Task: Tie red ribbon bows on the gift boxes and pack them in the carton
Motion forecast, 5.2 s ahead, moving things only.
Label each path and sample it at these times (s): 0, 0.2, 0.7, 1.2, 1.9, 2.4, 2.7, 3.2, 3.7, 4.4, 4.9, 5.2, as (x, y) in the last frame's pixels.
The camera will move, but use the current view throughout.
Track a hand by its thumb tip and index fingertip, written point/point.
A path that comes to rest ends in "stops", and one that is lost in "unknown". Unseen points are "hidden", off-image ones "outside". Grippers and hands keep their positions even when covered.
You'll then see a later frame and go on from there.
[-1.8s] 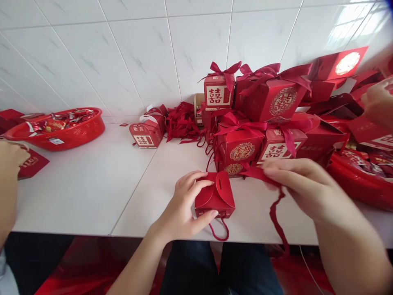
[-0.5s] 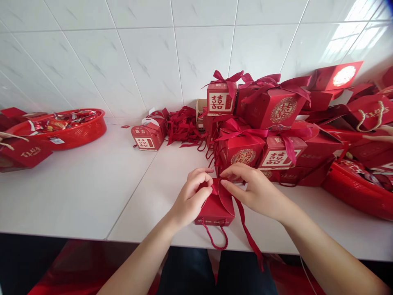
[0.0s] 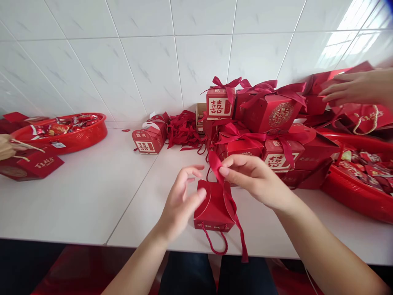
red satin ribbon: (228, 197) (232, 183) (217, 205) (215, 211) (217, 219) (204, 195) (217, 197) (225, 201) (217, 203) (218, 201) (216, 199) (217, 198)
left hand: (201, 189)/(202, 180) (199, 207)/(197, 201) (186, 199)/(183, 201) (187, 200)/(184, 203) (193, 208)/(189, 193) (142, 198)/(143, 198) (186, 191)/(189, 191) (204, 196)/(189, 208) (197, 199)/(178, 213) (190, 225)/(195, 221) (172, 202)/(170, 200) (163, 206)/(164, 198)
right hand: (221, 170)/(222, 180) (257, 146)/(254, 156) (214, 177)/(221, 192) (209, 191)/(214, 204) (198, 190)/(199, 201) (243, 195)/(241, 188) (235, 208)/(236, 208) (242, 204)/(250, 202) (238, 187)/(248, 197) (244, 214)/(249, 236) (258, 197)/(255, 196) (267, 201)/(264, 198)

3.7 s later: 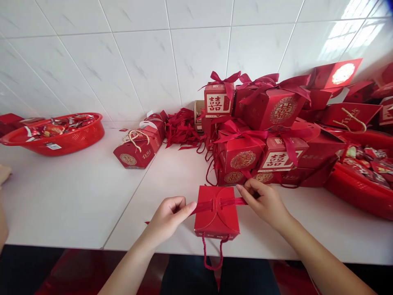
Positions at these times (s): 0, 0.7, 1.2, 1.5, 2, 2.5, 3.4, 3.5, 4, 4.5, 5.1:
red gift box with red cord handles: (217, 212) (217, 212) (217, 212) (217, 212) (215, 212) (214, 222) (215, 263) (215, 263) (228, 266) (227, 247) (222, 230)
red satin ribbon: (217, 204) (219, 202) (216, 200) (216, 199) (216, 199) (215, 202) (232, 213) (233, 215) (238, 207) (233, 149) (218, 170)
left hand: (195, 200)/(176, 216) (189, 227)/(194, 223) (170, 204)/(168, 202) (161, 207)/(162, 200) (140, 194)/(146, 191) (163, 148)/(165, 142) (206, 133)/(218, 127) (204, 134)/(216, 129) (206, 118)/(216, 115) (245, 151)/(206, 142) (211, 166)/(212, 146)
right hand: (238, 187)/(249, 198) (245, 215)/(251, 238) (260, 197)/(257, 197) (269, 202)/(266, 199) (296, 196)/(290, 198) (291, 145)/(288, 146) (273, 116)/(269, 110) (275, 116)/(275, 109) (270, 108)/(264, 106) (245, 147)/(230, 154) (242, 171)/(220, 179)

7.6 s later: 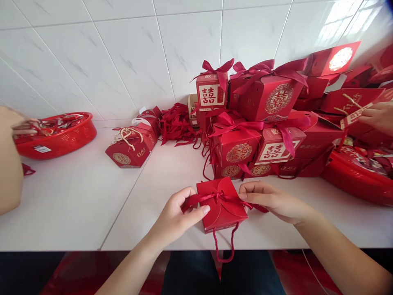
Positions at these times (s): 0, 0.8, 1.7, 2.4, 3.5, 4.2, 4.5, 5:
red gift box with red cord handles: (221, 205) (222, 207) (221, 207) (229, 216) (222, 210) (220, 214) (222, 213) (223, 211)
red satin ribbon: (219, 196) (221, 199) (220, 199) (238, 185) (220, 195) (226, 183) (225, 187) (222, 193)
left hand: (210, 205)/(203, 207) (212, 207)/(203, 210) (199, 196)/(193, 211) (229, 192)/(230, 185) (202, 195)/(195, 210) (232, 172)/(233, 173) (218, 196)/(219, 194) (212, 195)/(219, 198)
right hand: (238, 196)/(247, 206) (244, 213)/(257, 217) (243, 198)/(253, 204) (263, 191)/(252, 187) (226, 193)/(223, 199) (222, 196)/(233, 216) (225, 193)/(232, 204) (228, 200)/(221, 192)

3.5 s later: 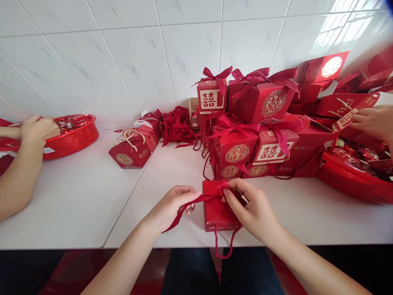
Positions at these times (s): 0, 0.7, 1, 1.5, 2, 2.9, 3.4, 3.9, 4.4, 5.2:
red satin ribbon: (220, 193) (225, 180) (225, 185) (221, 191) (220, 190) (222, 203) (223, 205) stops
left hand: (203, 193)/(196, 207) (230, 169)/(231, 171) (218, 193)/(219, 192) (212, 193)/(219, 195) (215, 188)/(218, 187) (213, 199)/(220, 199) (208, 195)/(217, 197) (211, 207)/(210, 204) (220, 201)/(210, 201) (223, 206)/(208, 205)
right hand: (225, 190)/(223, 196) (222, 192)/(232, 211) (224, 190)/(231, 200) (227, 197)/(221, 189) (222, 193)/(215, 199) (240, 220)/(233, 201) (236, 200)/(211, 206) (236, 206)/(213, 215) (232, 211)/(214, 218) (245, 190)/(250, 194)

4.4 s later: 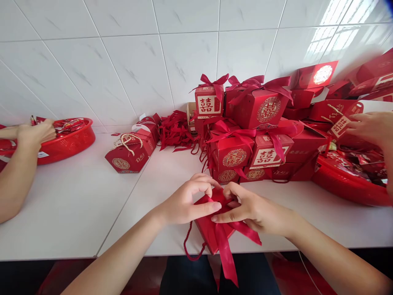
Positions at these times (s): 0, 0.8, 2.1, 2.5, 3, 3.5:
left hand: (218, 206)/(207, 207) (221, 212)/(206, 211) (225, 207)/(203, 208) (221, 211)/(209, 209) (221, 203)/(213, 211) (218, 193)/(208, 207)
right hand: (230, 216)/(212, 224) (242, 195)/(248, 199) (239, 197)/(235, 201) (243, 207)/(231, 195) (218, 213)/(218, 216) (217, 213)/(220, 215)

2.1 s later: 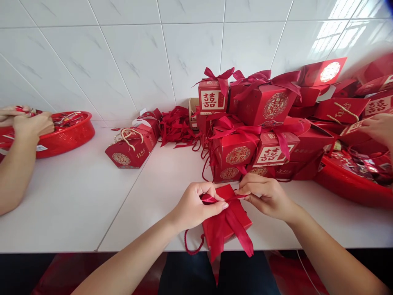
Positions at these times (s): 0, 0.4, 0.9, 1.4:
red satin ribbon: (227, 208) (227, 211) (222, 213) (220, 213)
left hand: (227, 204)/(206, 205) (224, 209)/(212, 207) (225, 200)/(216, 209) (221, 190)/(211, 204)
right hand: (243, 195)/(238, 199) (247, 205)/(234, 193) (221, 211)/(220, 214) (219, 210)/(223, 213)

